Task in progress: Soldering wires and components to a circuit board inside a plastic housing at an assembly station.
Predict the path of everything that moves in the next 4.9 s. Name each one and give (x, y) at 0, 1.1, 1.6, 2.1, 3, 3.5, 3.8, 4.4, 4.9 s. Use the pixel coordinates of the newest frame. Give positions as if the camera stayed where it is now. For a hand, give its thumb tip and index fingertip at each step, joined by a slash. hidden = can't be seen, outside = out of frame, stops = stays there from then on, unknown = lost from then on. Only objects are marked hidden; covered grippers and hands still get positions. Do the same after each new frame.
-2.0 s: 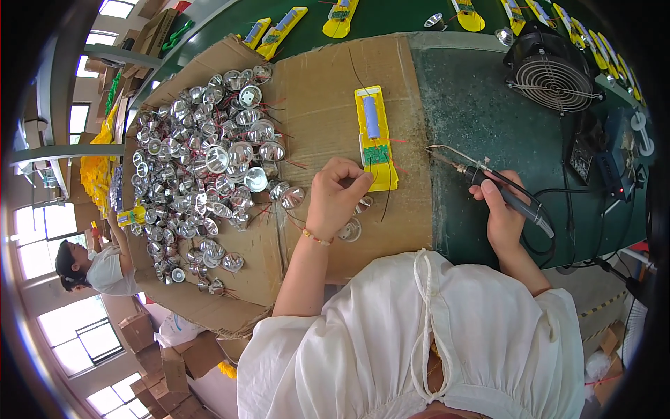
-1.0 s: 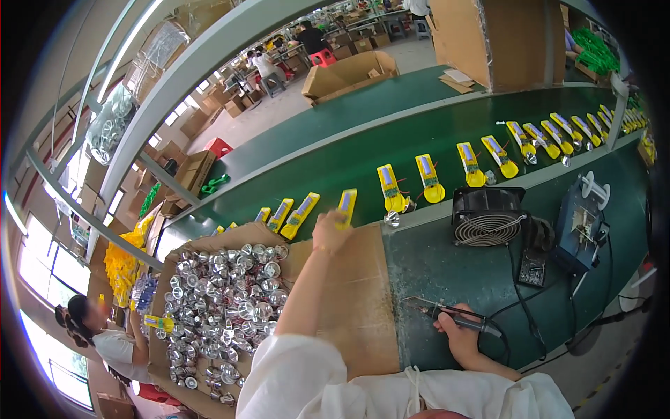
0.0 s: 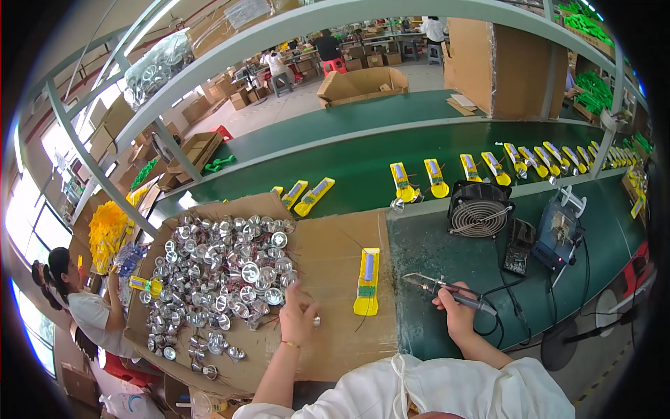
soldering iron: (456, 294) (424, 306) (433, 303) (440, 307) (425, 310) (432, 308) (438, 306) (451, 301) (451, 303)
yellow housing with battery and circuit board: (314, 196) (314, 196) (314, 196) (314, 196) (314, 196) (314, 196) (314, 196) (314, 196) (353, 219)
silver reflector cup with wires: (316, 321) (316, 321) (316, 321) (316, 321) (349, 308) (359, 275) (364, 256) (373, 219) (380, 201)
left hand: (316, 302)/(306, 288) (360, 303)/(357, 306) (360, 301)/(357, 305) (349, 302)/(350, 298) (363, 303)/(361, 303) (362, 302)/(360, 303) (361, 303)/(359, 303) (367, 201)/(360, 204) (352, 247)/(336, 249)
right hand: (442, 289)/(444, 289) (405, 304)/(408, 301) (411, 298)/(415, 295) (421, 303)/(425, 300) (405, 306)/(409, 303) (414, 304)/(418, 301) (420, 300)/(422, 298) (435, 297)/(438, 295) (435, 299)/(438, 296)

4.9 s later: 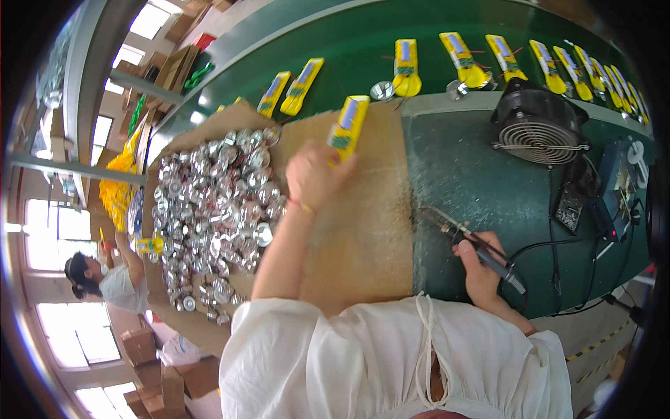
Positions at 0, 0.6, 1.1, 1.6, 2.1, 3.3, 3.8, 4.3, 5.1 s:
soldering iron: (482, 252) (482, 257) (479, 261) (457, 265) (447, 256) (453, 261) (464, 261) (464, 264) (491, 249)
yellow housing with battery and circuit board: (349, 127) (374, 207) (374, 207) (374, 207) (374, 207) (374, 207) (374, 207) (374, 207) (379, 185)
silver reflector cup with wires: hidden hidden (238, 213) (338, 253) (341, 250) (343, 249) (353, 263) (354, 264) (385, 247)
left hand: (355, 159)/(335, 162) (277, 186)/(277, 184) (249, 192)/(248, 188) (364, 235)/(362, 235) (367, 233)/(364, 235) (370, 236)/(365, 237) (369, 235)/(363, 239) (369, 234)/(363, 239) (370, 217)/(370, 223)
right hand: (463, 242)/(467, 237) (465, 245)/(470, 238) (462, 250)/(465, 244) (434, 255)/(442, 247) (421, 246)/(426, 240) (427, 252)/(433, 245) (436, 249)/(440, 243) (435, 250)/(440, 244) (474, 238)/(476, 233)

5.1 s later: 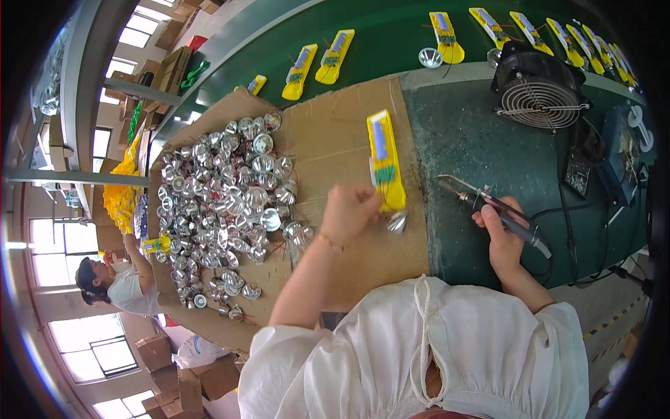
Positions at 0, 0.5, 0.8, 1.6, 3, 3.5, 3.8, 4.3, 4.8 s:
soldering iron: (502, 217) (498, 224) (502, 217) (504, 215) (470, 233) (467, 231) (471, 229) (464, 225) (471, 225)
yellow housing with battery and circuit board: (384, 159) (393, 58) stops
yellow housing with battery and circuit board: (335, 56) (332, 62) (374, 167) (384, 177) stops
silver reflector cup with wires: (396, 221) (384, 83) stops
left hand: (377, 194)/(378, 201) (340, 83)/(326, 70) (371, 201)/(347, 172) (309, 223)/(290, 228) (375, 210)/(372, 212) (374, 206)/(370, 211) stops
right hand: (485, 207)/(486, 202) (474, 211)/(478, 208) (484, 205)/(485, 202) (490, 202)/(489, 198) (443, 224)/(450, 217) (439, 221)/(445, 216) (443, 219)/(448, 211) (434, 215)/(439, 211) (442, 212)/(443, 207)

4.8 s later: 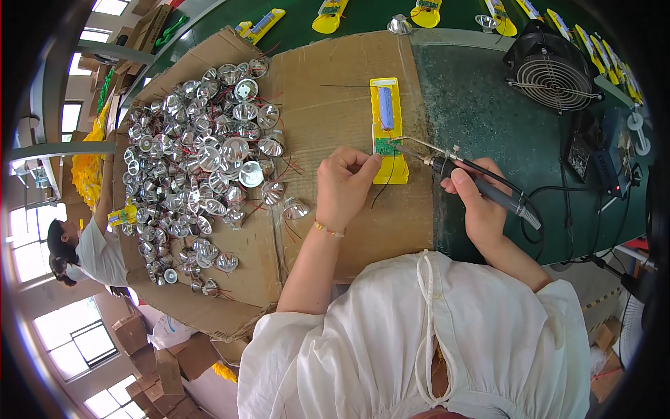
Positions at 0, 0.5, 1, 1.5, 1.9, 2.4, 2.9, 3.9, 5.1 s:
soldering iron: (487, 189) (506, 182) (495, 181) (506, 170) (505, 186) (474, 198) (466, 192) (476, 197) (507, 191)
yellow housing with battery and circuit board: (387, 130) (394, 114) outside stops
yellow housing with battery and circuit board: (331, 14) (331, 14) (345, 2) (371, 136) (381, 4) stops
silver reflector cup with wires: hidden (404, 186) (434, 13) stops
silver reflector cup with wires: (272, 193) (272, 193) (272, 193) (272, 193) (310, 202) (365, 214) (367, 214) (363, 223) (367, 215)
left hand: (377, 157)/(370, 165) (379, 152)/(380, 162) (349, 26)/(330, 29) (392, 174)/(365, 167) (294, 165)/(288, 166) (360, 172)/(358, 177) (362, 172)/(359, 177) (375, 178)/(370, 177) (364, 178)/(362, 179)
right hand: (457, 171)/(457, 167) (487, 166)/(487, 163) (474, 166)/(477, 162) (489, 155)/(488, 153) (484, 169)/(484, 165) (444, 187)/(449, 180) (434, 180)/(437, 175) (445, 187)/(449, 181) (488, 175)/(488, 171)

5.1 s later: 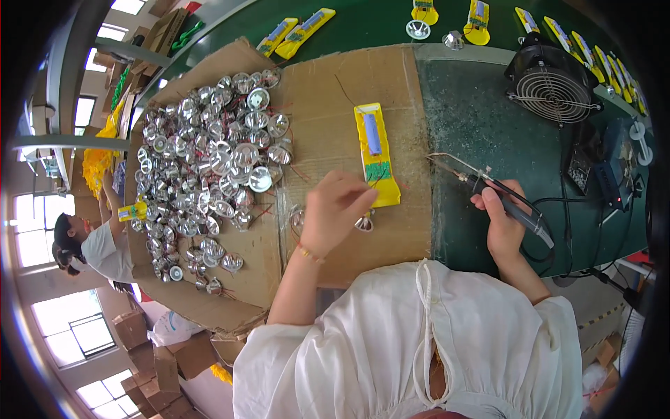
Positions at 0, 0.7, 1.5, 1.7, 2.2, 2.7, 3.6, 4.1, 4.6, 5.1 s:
soldering iron: (506, 204) (505, 204) (512, 197) (511, 202) (509, 206) (471, 217) (467, 210) (476, 211) (505, 200) (498, 196)
yellow housing with battery and circuit board: (305, 32) (315, 26) (380, 157) (380, 157) (380, 157) (380, 157) (380, 157) (380, 157) (380, 155) (386, 25)
yellow housing with battery and circuit board: (276, 37) (276, 37) (276, 37) (276, 37) (276, 37) (276, 37) (276, 37) (276, 37) (276, 37) (316, 21)
silver reflector cup with wires: (364, 222) (371, 39) stops
silver reflector cup with wires: (299, 217) (298, 216) (297, 215) (340, 202) (336, 201) hidden hidden hidden (369, 228) (369, 45)
left hand: (366, 189)/(365, 189) (300, 57)/(288, 55) (314, 201)/(287, 209) (353, 211)/(351, 193) (357, 194)/(349, 188) (371, 188)/(369, 188) (373, 184)/(367, 189) (373, 184)/(366, 190) (368, 192)/(367, 192) (314, 30)/(294, 22)
right hand: (486, 189)/(487, 185) (486, 189)/(489, 187) (498, 182)/(496, 179) (495, 186)/(493, 183) (491, 189)/(489, 185) (443, 206)/(451, 198) (438, 198)/(442, 192) (448, 197)/(451, 190) (485, 186)/(487, 181) (481, 181)/(484, 180)

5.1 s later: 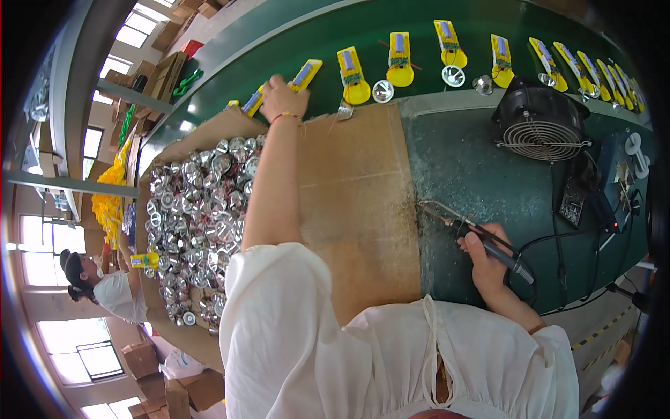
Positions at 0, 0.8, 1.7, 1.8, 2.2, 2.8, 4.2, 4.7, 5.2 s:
soldering iron: (486, 246) (494, 248) (456, 280) (456, 279) (469, 277) (471, 278) (463, 272) (490, 254) (483, 253)
yellow housing with battery and circuit board: (301, 79) (374, 227) (374, 227) (374, 227) (374, 227) (374, 227) (374, 227) (372, 211) (336, 72)
silver reflector cup with wires: hidden hidden (359, 261) (360, 259) (357, 257) hidden (349, 266) (370, 269) (328, 103)
left hand: (302, 86)/(282, 79) (296, 238)/(297, 230) (371, 255)/(366, 256) (372, 254)/(367, 255) (372, 250)/(366, 254) (365, 283)/(367, 271) (360, 256)/(357, 259) (361, 248)/(361, 249) (317, 83)/(310, 83)
right hand: (468, 234)/(472, 231) (476, 236)/(477, 231) (431, 273)/(439, 265) (431, 274)/(439, 266) (444, 268)/(448, 261) (447, 269)/(451, 262) (436, 263)/(442, 256) (470, 242)/(474, 239) (461, 245)/(469, 241)

